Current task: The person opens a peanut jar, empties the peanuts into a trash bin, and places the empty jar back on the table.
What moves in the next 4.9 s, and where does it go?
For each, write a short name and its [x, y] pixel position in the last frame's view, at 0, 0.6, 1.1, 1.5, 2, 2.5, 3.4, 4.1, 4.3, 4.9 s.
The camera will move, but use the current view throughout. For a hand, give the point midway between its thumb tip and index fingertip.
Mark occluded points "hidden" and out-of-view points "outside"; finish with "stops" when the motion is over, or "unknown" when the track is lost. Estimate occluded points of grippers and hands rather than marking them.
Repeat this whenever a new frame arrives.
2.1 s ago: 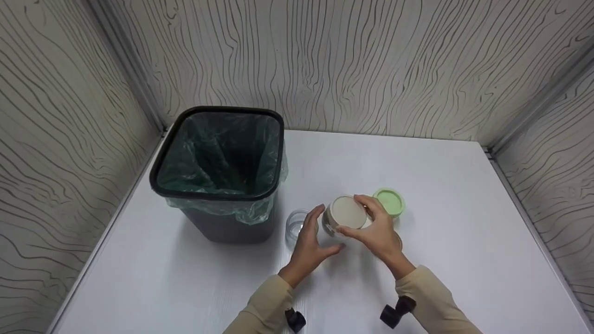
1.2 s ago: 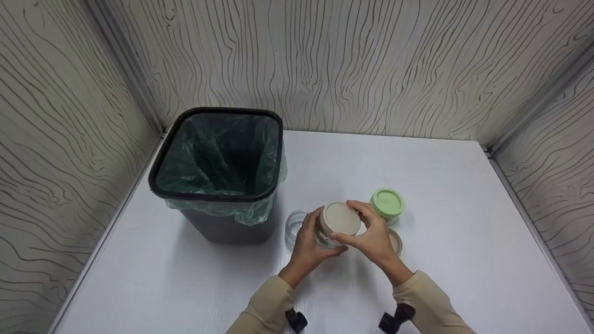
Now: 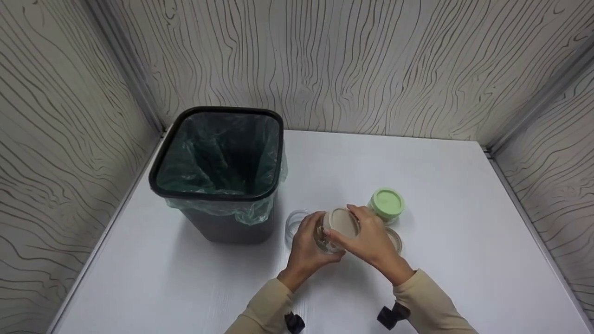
clear peanut jar: [329, 233] [328, 235] [328, 235] [328, 238] [330, 234] [330, 233] [328, 232] [328, 225] [327, 223] [327, 218]
beige jar lid: [342, 225] [341, 226] [342, 229] [343, 230] [343, 225] [344, 226] [340, 224] [341, 219] [341, 215] [341, 211]
left hand: [343, 240] [344, 241] [344, 244] [346, 246] [344, 241] [349, 243] [348, 241] [346, 233] [344, 229] [341, 226]

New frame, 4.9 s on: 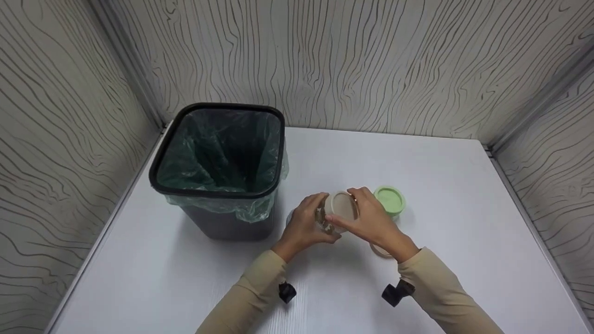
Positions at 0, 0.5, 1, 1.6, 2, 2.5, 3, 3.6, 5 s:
beige jar lid: [342, 209] [342, 210] [343, 216] [344, 214] [344, 215] [344, 218] stops
right hand: [344, 213] [344, 217] [346, 224] [346, 220] [346, 222] [347, 227] stops

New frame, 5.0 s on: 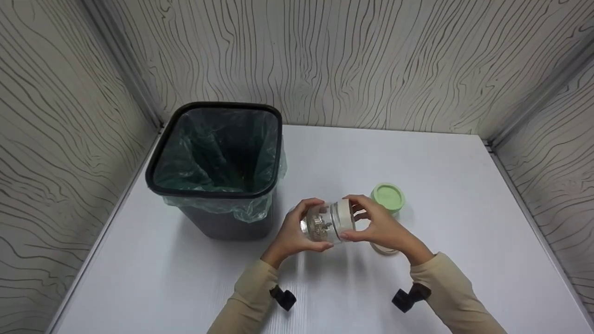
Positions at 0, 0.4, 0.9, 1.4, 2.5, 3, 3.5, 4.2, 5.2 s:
beige jar lid: [345, 218] [350, 217] [359, 213] [370, 214] [379, 219] [396, 222] [408, 225] [415, 226] [421, 234]
right hand: [349, 225] [352, 225] [359, 220] [370, 220] [382, 224] [402, 227] [415, 231] [423, 233] [429, 240]

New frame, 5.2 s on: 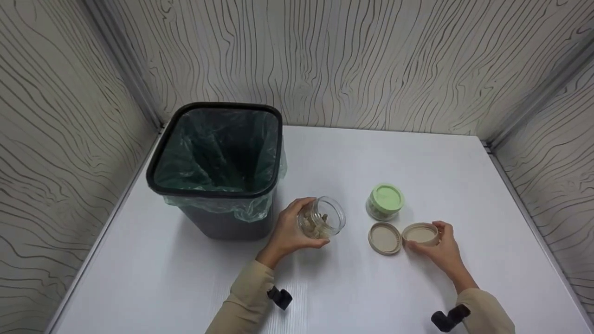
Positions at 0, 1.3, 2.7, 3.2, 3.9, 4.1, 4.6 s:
clear peanut jar: [321, 218] [321, 214] [328, 213] [330, 210] [333, 202] [331, 199] [324, 188]
left hand: [330, 227] [330, 225] [338, 223] [340, 220] [341, 213] [340, 209] [332, 199]
right hand: [429, 240] [428, 241] [389, 237] [378, 235] [369, 235] [367, 236] [354, 231]

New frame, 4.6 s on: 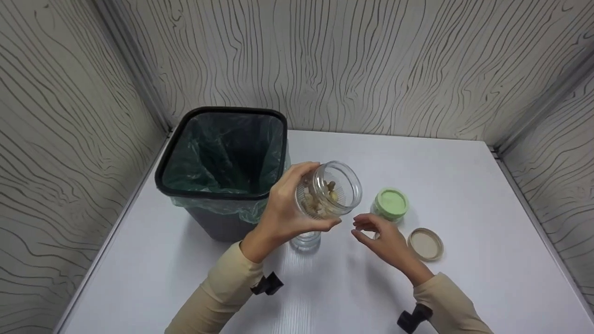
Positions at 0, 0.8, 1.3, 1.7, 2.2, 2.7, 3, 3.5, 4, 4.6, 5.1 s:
clear peanut jar: [328, 191] [289, 167] [280, 166] [269, 161] [257, 158] [253, 158] [248, 156] [229, 154] [221, 153] [197, 144] [185, 139]
left hand: [335, 201] [300, 177] [290, 175] [278, 170] [267, 168] [261, 167] [256, 165] [239, 165] [229, 162] [205, 154] [193, 147]
right hand: [358, 235] [340, 229] [322, 233] [309, 237] [295, 224] [287, 198] [285, 193] [284, 192] stops

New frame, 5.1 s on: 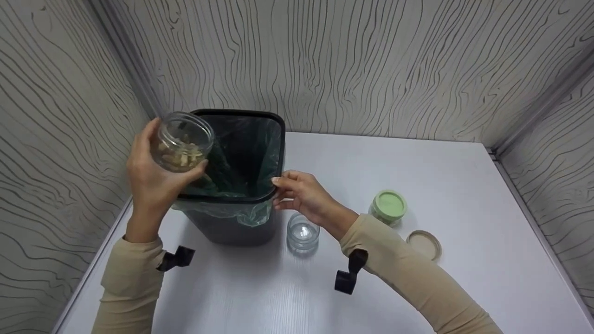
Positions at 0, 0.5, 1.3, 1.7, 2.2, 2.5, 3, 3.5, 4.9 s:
clear peanut jar: [182, 142] [184, 149] [186, 153] [190, 151] [197, 154] [196, 155] [192, 155] [188, 149] [189, 150]

